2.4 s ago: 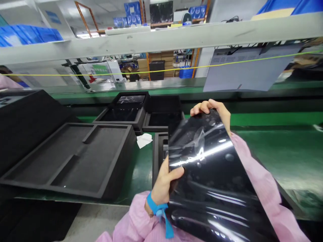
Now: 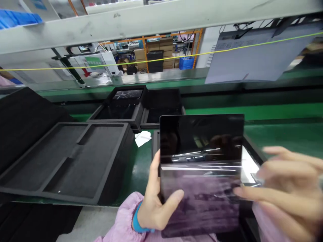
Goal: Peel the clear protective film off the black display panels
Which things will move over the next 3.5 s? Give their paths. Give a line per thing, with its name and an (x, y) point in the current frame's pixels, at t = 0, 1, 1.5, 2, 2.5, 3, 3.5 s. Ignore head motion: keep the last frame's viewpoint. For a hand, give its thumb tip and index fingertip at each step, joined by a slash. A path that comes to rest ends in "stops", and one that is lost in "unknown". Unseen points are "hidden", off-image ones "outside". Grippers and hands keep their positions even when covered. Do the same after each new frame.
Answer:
black display panel with clear film: (201, 175) (197, 179) (188, 174) (204, 176) (199, 172) (126, 161) (92, 155)
black display panel with clear film: (164, 153) (164, 153) (164, 153) (164, 153) (164, 153) (164, 153) (180, 175)
left hand: (179, 188)/(159, 151) (154, 152)/(153, 138) (157, 155)/(156, 141) unknown
right hand: (262, 194)/(236, 194) (210, 147)/(220, 155) (205, 128)/(216, 141) (208, 127)/(216, 139) (200, 127)/(208, 138) (174, 149)/(171, 150) (174, 154)/(170, 154)

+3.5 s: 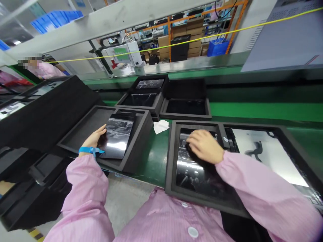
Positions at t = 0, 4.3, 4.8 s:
black display panel with clear film: (197, 165) (221, 167) (212, 163)
left hand: (108, 128)/(109, 124) (178, 131)/(180, 118) (174, 133)/(179, 122)
right hand: (192, 145)/(188, 144) (254, 119)/(268, 137) (251, 116)/(258, 131)

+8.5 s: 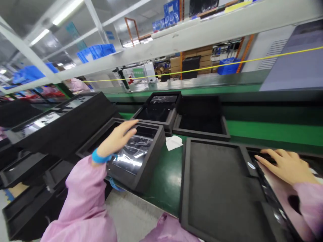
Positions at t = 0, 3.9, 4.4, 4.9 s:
black display panel with clear film: (285, 192) (270, 208) (264, 200) (303, 212)
left hand: (134, 131)/(136, 122) (200, 162)/(197, 150) (207, 162)/(203, 151) (209, 159)/(204, 139)
right hand: (256, 154)/(260, 153) (271, 146)/(292, 165) (268, 143)/(281, 157) (283, 144)/(290, 159)

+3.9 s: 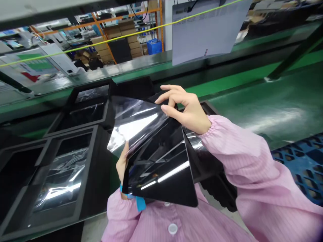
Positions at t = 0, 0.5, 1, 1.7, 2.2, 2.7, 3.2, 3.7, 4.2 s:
black display panel with clear film: (159, 158) (156, 152) (171, 145) (165, 144) (168, 150) outside (52, 174) (57, 179) (57, 179)
black display panel with clear film: hidden hidden hidden hidden hidden (201, 140) (201, 140) (185, 147) (177, 162)
left hand: (133, 144)/(131, 134) (136, 142)/(137, 132) (130, 140)/(125, 123) (132, 141)/(123, 119) (138, 142)/(128, 121) outside (61, 186)/(71, 157) (161, 167)/(144, 132) (148, 152)/(138, 135)
right hand: (162, 107)/(175, 116) (163, 105)/(172, 113) (170, 102)/(177, 112) (172, 103)/(179, 111) (168, 107)/(177, 114) (183, 113)/(184, 114) (178, 117)/(185, 118) (145, 96)/(165, 104) (172, 107)/(178, 112)

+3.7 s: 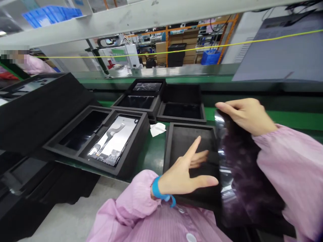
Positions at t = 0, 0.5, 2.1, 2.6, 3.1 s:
black display panel with clear film: (247, 171) (223, 181) (255, 190) (232, 182) (201, 167)
left hand: (212, 176)/(195, 135) (196, 155)/(184, 136) (218, 188)/(200, 145) (203, 179)/(189, 144) (177, 165)/(177, 142)
right hand: (211, 104)/(226, 118) (232, 124)/(235, 132) unknown

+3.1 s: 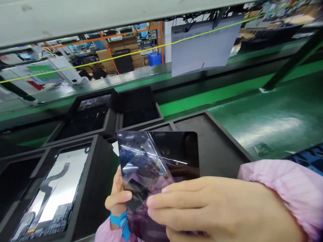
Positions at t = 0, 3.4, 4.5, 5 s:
black display panel with clear film: (159, 171) (168, 165) (116, 171) outside
left hand: (131, 187)/(129, 159) (118, 154)/(128, 150) (95, 168)/(90, 142) outside
right hand: outside/(171, 233) (167, 120)/(173, 128) (171, 145)/(162, 127) unknown

